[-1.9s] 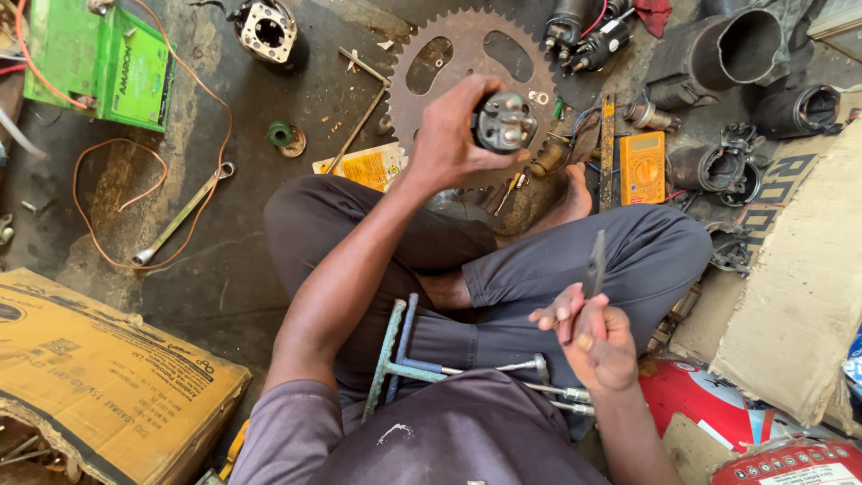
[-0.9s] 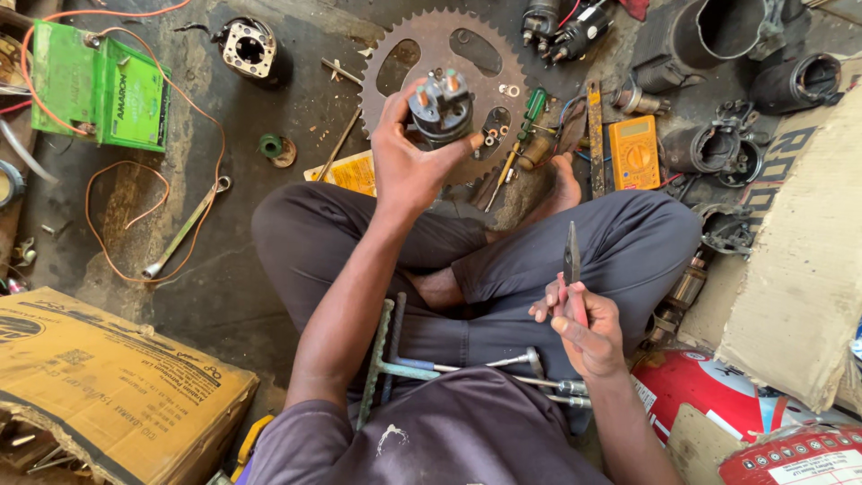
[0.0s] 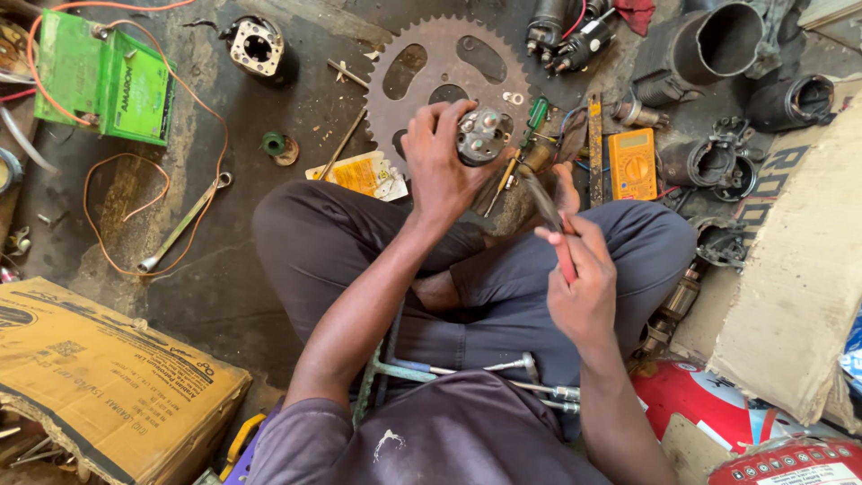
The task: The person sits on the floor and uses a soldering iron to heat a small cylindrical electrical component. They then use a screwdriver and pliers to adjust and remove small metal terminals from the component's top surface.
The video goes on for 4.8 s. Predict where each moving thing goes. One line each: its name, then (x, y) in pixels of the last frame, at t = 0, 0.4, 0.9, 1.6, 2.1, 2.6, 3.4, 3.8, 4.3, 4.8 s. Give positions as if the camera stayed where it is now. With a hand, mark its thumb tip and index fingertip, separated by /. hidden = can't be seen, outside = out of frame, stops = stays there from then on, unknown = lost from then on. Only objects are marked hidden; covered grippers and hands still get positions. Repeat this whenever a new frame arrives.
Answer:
red-handled needle-nose pliers: (556, 229) (535, 195) (542, 191) (550, 181) (550, 184) (532, 197) (531, 202) (518, 208) (517, 208) (511, 209)
left hand: (508, 151)/(467, 101) (505, 157)/(464, 107) (498, 155)/(460, 110) (494, 161)/(461, 112) (508, 160)/(459, 112) (507, 157)/(458, 108) (506, 161)/(453, 110) (508, 159)/(448, 112) (497, 149)/(449, 110) (504, 157)/(448, 109)
right hand: (564, 266)/(546, 233) (541, 213)/(536, 203) (546, 204)/(546, 194) (557, 195)/(558, 179) (561, 199)/(556, 185) (542, 215)/(525, 206) (543, 244)/(528, 214) (520, 271)/(513, 223) (517, 260)/(517, 228) (507, 227)/(503, 222)

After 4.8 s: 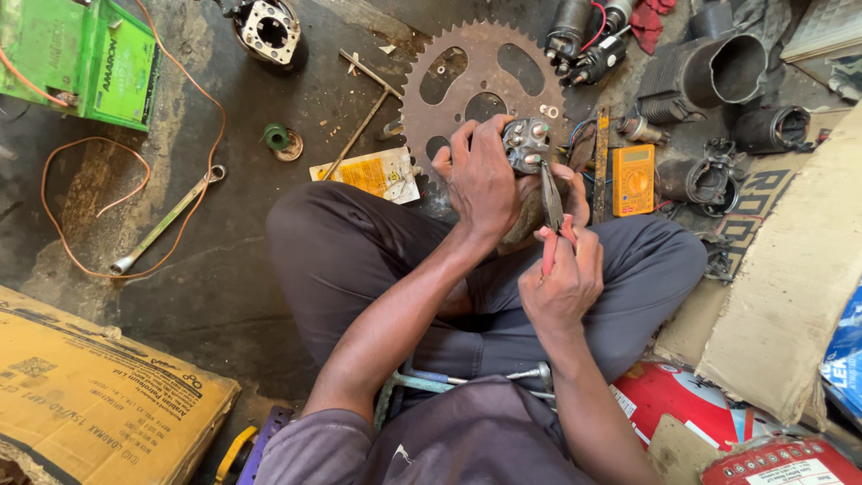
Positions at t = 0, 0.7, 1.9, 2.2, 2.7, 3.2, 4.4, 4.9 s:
red-handled needle-nose pliers: (555, 221) (576, 210) (598, 167) (594, 173) (585, 184) (569, 206) (549, 233) (565, 229)
left hand: (550, 168)/(502, 115) (557, 173)/(500, 119) (549, 184)/(521, 124) (549, 187)/(521, 124) (548, 189)/(520, 122) (548, 189)/(520, 122) (554, 174)/(519, 123) (554, 174)/(522, 124)
right hand: (550, 238)/(545, 233) (531, 248)/(535, 231) (606, 175)/(616, 152) (595, 182)/(602, 161) (594, 190)/(587, 189) (574, 219)/(556, 218) (569, 301)/(557, 279) (601, 286)/(590, 273)

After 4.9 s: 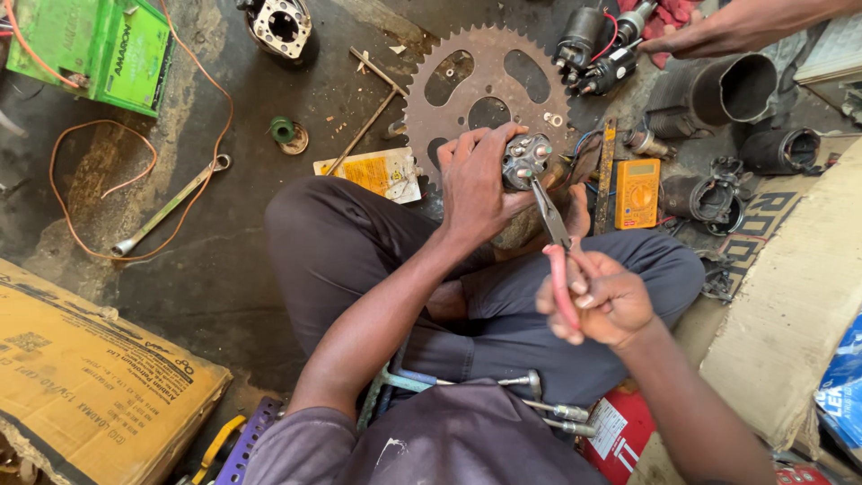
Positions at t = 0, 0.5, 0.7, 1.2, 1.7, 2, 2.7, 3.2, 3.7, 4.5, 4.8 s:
red-handled needle-nose pliers: (560, 238) (556, 231) (557, 236) (544, 233) (659, 262) (594, 234) (595, 186) (596, 175) (592, 180) (607, 169) (596, 194)
left hand: (552, 182)/(522, 129) (552, 182)/(521, 129) (553, 180)/(522, 129) (546, 181)/(518, 127) (539, 185)/(508, 125) (548, 178)/(512, 121) (538, 193)/(523, 125) (536, 192)/(523, 127) (539, 194)/(528, 127) (553, 188)/(527, 131) (552, 188)/(529, 129)
right hand: (593, 299)/(582, 285) (570, 280)/(575, 282) (573, 288)/(564, 281) (547, 286)/(552, 284) (582, 275)/(583, 245) (586, 258)/(581, 233) (600, 203)/(605, 178) (603, 190)/(613, 166) (599, 193)/(607, 171) (617, 180)/(611, 181) (605, 199)/(608, 191)

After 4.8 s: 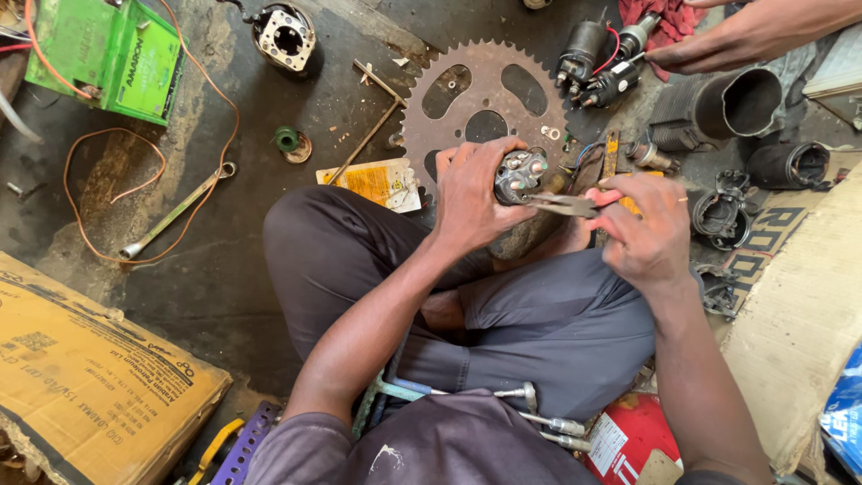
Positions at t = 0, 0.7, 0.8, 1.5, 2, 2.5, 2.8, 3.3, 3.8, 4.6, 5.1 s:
red-handled needle-nose pliers: (589, 207) (591, 204) (591, 206) (594, 208) (589, 204) (589, 204) (581, 202) (602, 232) (544, 297) (561, 197) (560, 194)
right hand: (598, 213)/(600, 205) (596, 219)/(599, 199) (597, 218)/(601, 204) (593, 219)/(598, 199) (593, 217)/(594, 198) (594, 218)/(597, 196) (586, 217)/(591, 191) (599, 238)/(603, 226) (526, 332)/(531, 314) (570, 211)/(569, 190) (564, 207)/(573, 184)

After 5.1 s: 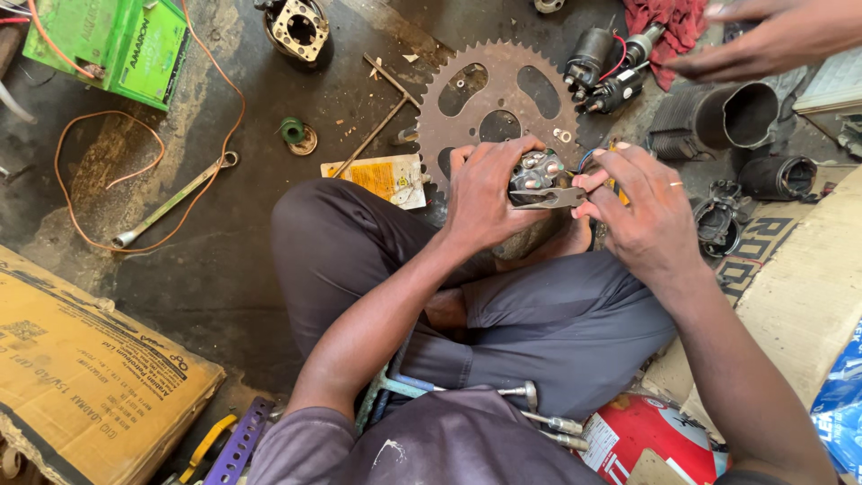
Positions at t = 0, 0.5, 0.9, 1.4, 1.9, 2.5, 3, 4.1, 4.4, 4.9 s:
red-handled needle-nose pliers: (575, 197) (593, 198) (595, 196) (577, 204) (583, 221) (600, 219) (593, 223) (592, 232) (589, 255) (572, 265)
left hand: (551, 207)/(539, 144) (550, 205)/(540, 146) (552, 204)/(539, 144) (556, 207)/(536, 139) (555, 199)/(533, 140) (556, 205)/(538, 144) (556, 200)/(539, 146) (555, 200)/(535, 144) (556, 201)/(537, 144) (570, 205)/(539, 149)
right hand: (578, 210)/(589, 187) (593, 211)/(613, 192) (593, 208)/(605, 188) (581, 214)/(580, 216) (580, 253)/(562, 228) (609, 237)/(603, 218) (592, 226)/(607, 218) (591, 278)/(568, 261) (583, 316)/(579, 298) (561, 332)/(545, 290)

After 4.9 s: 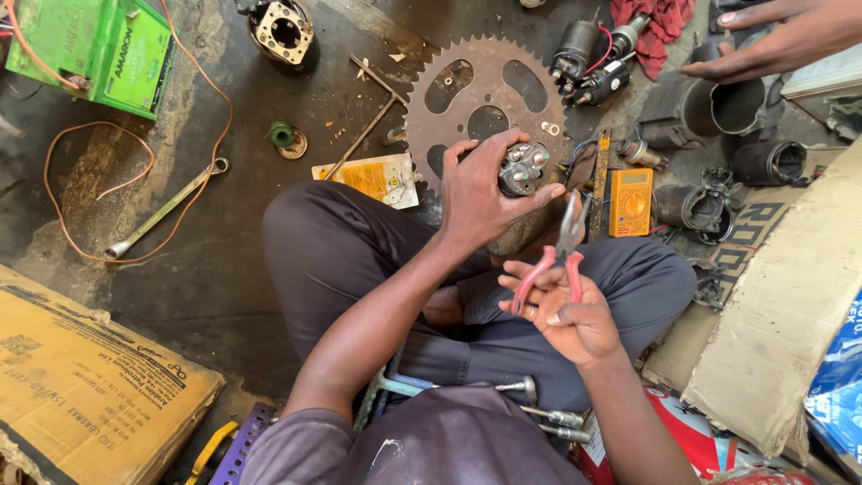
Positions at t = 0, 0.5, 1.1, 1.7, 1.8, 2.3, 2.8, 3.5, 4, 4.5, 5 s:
red-handled needle-nose pliers: (562, 253) (533, 255) (555, 255) (582, 219) (585, 219) (599, 204) (605, 191) (629, 196) (610, 193) stops
left hand: (556, 193)/(523, 139) (558, 206)/(524, 138) (551, 193)/(521, 133) (543, 196)/(535, 138) (541, 196)/(535, 136) (532, 197)/(534, 134) (536, 196)/(533, 135) (547, 198)/(532, 137) (545, 203)/(529, 132) (533, 205)/(533, 137) (533, 206)/(532, 133)
right hand: (554, 319)/(536, 279) (531, 322)/(509, 285) (540, 318)/(522, 278) (596, 238)/(584, 228) (594, 235)/(585, 227) (617, 221)/(618, 193) (625, 206)/(629, 181) (648, 216)/(650, 195) (645, 215)/(624, 183) (653, 214)/(635, 187) (634, 201)/(626, 172)

